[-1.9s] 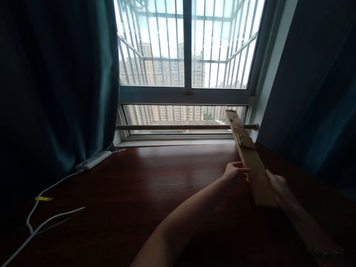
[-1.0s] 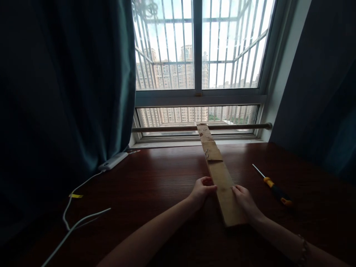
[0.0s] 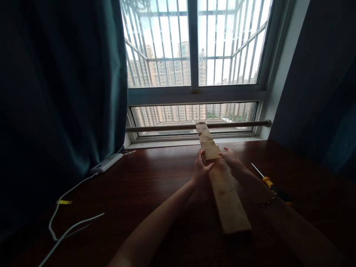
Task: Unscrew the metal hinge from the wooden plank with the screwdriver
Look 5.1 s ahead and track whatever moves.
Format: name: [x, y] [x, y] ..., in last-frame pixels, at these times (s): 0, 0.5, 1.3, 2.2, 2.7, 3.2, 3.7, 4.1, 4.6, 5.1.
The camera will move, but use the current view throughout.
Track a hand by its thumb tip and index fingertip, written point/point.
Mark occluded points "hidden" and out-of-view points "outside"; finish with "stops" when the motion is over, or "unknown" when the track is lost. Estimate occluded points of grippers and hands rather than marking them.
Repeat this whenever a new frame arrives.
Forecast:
small wooden piece: [211, 151] [196, 153] [194, 159] stops
black and yellow screwdriver: [270, 184] [270, 184] [262, 164] [217, 136] [217, 137] [215, 137] [214, 138] [215, 139] stops
left hand: [215, 165]/[203, 149] [208, 159]/[205, 153] [200, 159]/[201, 159] [201, 158]/[203, 158] [202, 158]/[203, 158] [202, 159]/[202, 159] [202, 158]/[202, 159] [202, 158]/[202, 158] [199, 157]/[205, 170] [199, 157]/[204, 169]
right hand: [218, 153]/[221, 147] [212, 154]/[210, 148] [264, 169]/[267, 166] [224, 130]/[225, 132] [224, 131]/[224, 135] [216, 137]/[225, 130] [213, 137]/[219, 133] [214, 137]/[221, 138] [220, 133]/[225, 136] [217, 135]/[223, 137]

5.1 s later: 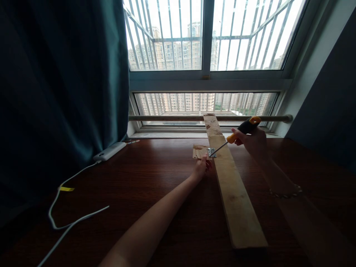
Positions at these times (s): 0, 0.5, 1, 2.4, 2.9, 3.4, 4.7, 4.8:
left hand: [206, 152]/[211, 166] [206, 153]/[211, 168] [206, 153]/[213, 166] [208, 153]/[212, 161] [207, 153]/[211, 162] [207, 154]/[210, 161] stops
right hand: [232, 130]/[239, 132] [233, 134]/[237, 129] [230, 131]/[238, 134] [231, 131]/[240, 125] [230, 131]/[237, 126] [232, 130]/[240, 124] [229, 131]/[233, 136] [229, 131]/[233, 136]

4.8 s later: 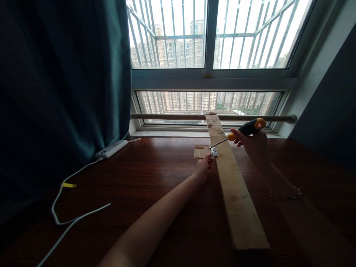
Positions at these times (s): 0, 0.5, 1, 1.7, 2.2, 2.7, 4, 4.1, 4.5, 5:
right hand: [232, 130]/[236, 136] [231, 132]/[235, 132] [231, 135]/[235, 133] [234, 134]/[238, 133] [240, 138]/[239, 129] unknown

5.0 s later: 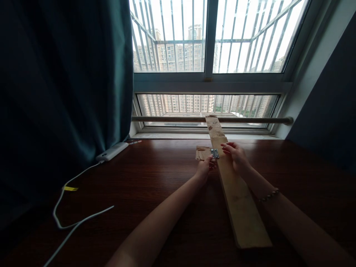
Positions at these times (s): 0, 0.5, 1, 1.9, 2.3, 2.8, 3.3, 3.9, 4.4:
right hand: [223, 145]/[225, 145] [212, 150]/[214, 149] [213, 149]/[214, 150] [214, 148]/[215, 149] [211, 151]/[213, 149] [211, 150]/[212, 148] [211, 149]/[212, 147] [223, 139]/[226, 140] [202, 165]/[202, 158]

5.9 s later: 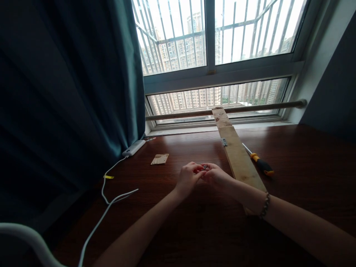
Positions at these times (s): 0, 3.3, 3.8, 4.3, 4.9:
black and yellow screwdriver: [256, 159] [256, 158] [241, 153] [221, 146] [197, 119]
left hand: [204, 170]/[204, 169] [192, 160]/[193, 152] [195, 163]/[198, 157] [231, 159]/[222, 141] [200, 115]/[198, 115]
right hand: [204, 178]/[202, 167] [253, 152]/[259, 150] unknown

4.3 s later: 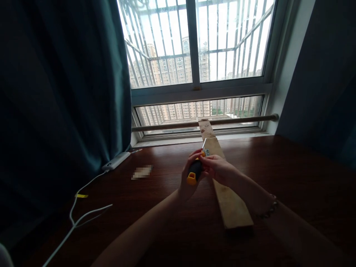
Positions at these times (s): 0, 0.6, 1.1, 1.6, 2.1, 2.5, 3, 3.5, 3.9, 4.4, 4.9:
black and yellow screwdriver: [200, 159] [181, 132] [185, 137] [190, 138] [192, 137] [193, 134] [195, 135] [197, 135] [194, 136] stops
left hand: [207, 172]/[199, 154] [183, 129]/[181, 129] [189, 137]/[188, 135] [195, 139]/[195, 137] [198, 140]/[196, 135] [200, 135]/[197, 135] [201, 137]/[198, 136] [203, 138]/[200, 137] [201, 137]/[196, 138] [200, 137]/[195, 131] [201, 137]/[198, 137]

